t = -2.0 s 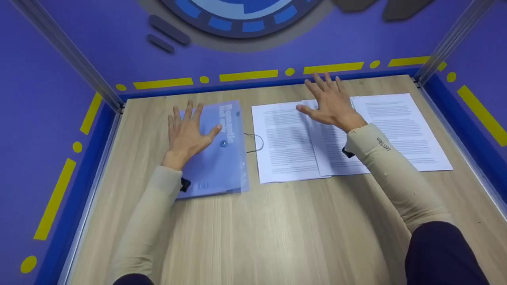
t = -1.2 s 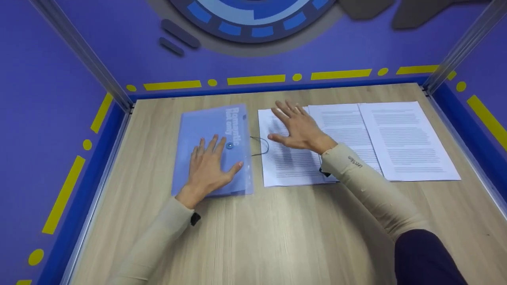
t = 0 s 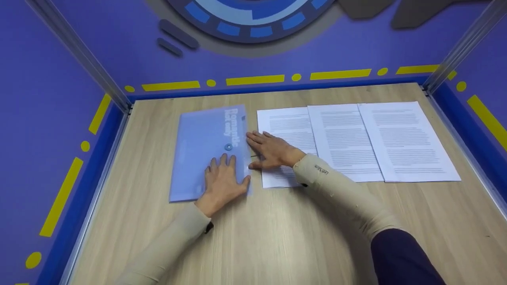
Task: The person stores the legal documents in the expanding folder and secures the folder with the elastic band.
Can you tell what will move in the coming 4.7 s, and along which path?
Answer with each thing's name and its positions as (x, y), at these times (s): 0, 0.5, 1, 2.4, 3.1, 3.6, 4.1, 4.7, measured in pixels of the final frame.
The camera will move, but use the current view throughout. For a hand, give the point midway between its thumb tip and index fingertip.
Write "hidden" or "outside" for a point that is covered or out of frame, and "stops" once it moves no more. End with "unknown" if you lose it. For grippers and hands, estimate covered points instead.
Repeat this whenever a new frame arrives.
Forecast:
left hand: (244, 168) (243, 171) (237, 164) (199, 165) (197, 156) (201, 158) stops
right hand: (251, 154) (251, 155) (251, 155) (250, 155) (251, 156) (251, 154) (268, 147) (317, 131)

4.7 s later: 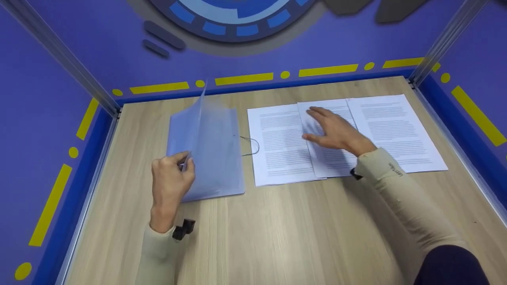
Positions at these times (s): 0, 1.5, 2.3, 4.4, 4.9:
right hand: (307, 127) (395, 118) (417, 131) unknown

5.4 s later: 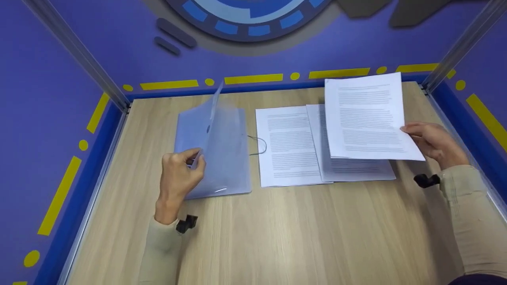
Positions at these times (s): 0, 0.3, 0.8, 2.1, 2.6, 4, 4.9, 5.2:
white printed document: (368, 118) (350, 117) (329, 118) (282, 119) (265, 122) (235, 129) (226, 132) (224, 134)
right hand: (401, 131) (384, 130) (365, 128) (318, 121) (301, 121) (264, 124) (247, 129) (244, 131)

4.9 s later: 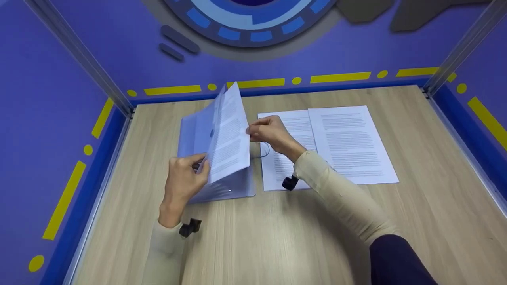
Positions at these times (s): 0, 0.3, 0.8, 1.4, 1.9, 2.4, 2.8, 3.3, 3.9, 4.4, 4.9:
white printed document: (229, 136) (227, 138) (224, 139) (220, 140) (218, 142) (217, 143) (218, 144) stops
right hand: (250, 133) (246, 135) (238, 138) (231, 140) (226, 142) (225, 143) (226, 142) (241, 138) (282, 130) (317, 124) (345, 128)

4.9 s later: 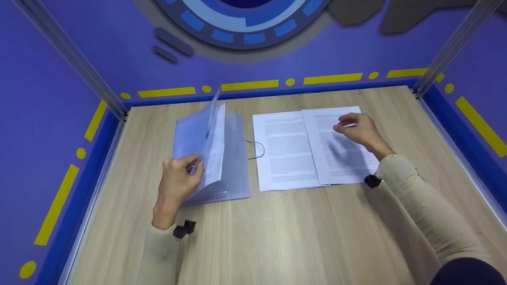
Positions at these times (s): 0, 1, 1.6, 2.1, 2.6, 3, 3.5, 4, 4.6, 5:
white printed document: (344, 145) (344, 145) (344, 144) (343, 144) (344, 143) (342, 140) (331, 132) (316, 130) (294, 131) (283, 132)
right hand: (338, 127) (367, 142) (368, 144) (374, 141) (374, 142) (371, 141) (360, 136) (347, 133) (327, 131) (317, 132)

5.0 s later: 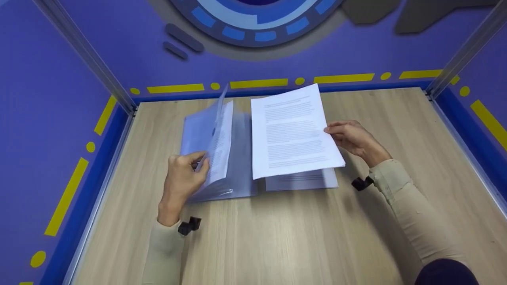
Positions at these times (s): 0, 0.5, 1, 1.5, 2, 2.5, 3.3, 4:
white printed document: (293, 133) (286, 135) (275, 136) (266, 137) (259, 138) (257, 137) (250, 139) (244, 140)
right hand: (326, 133) (319, 133) (309, 133) (301, 133) (293, 133) (290, 131) (281, 133) (273, 135)

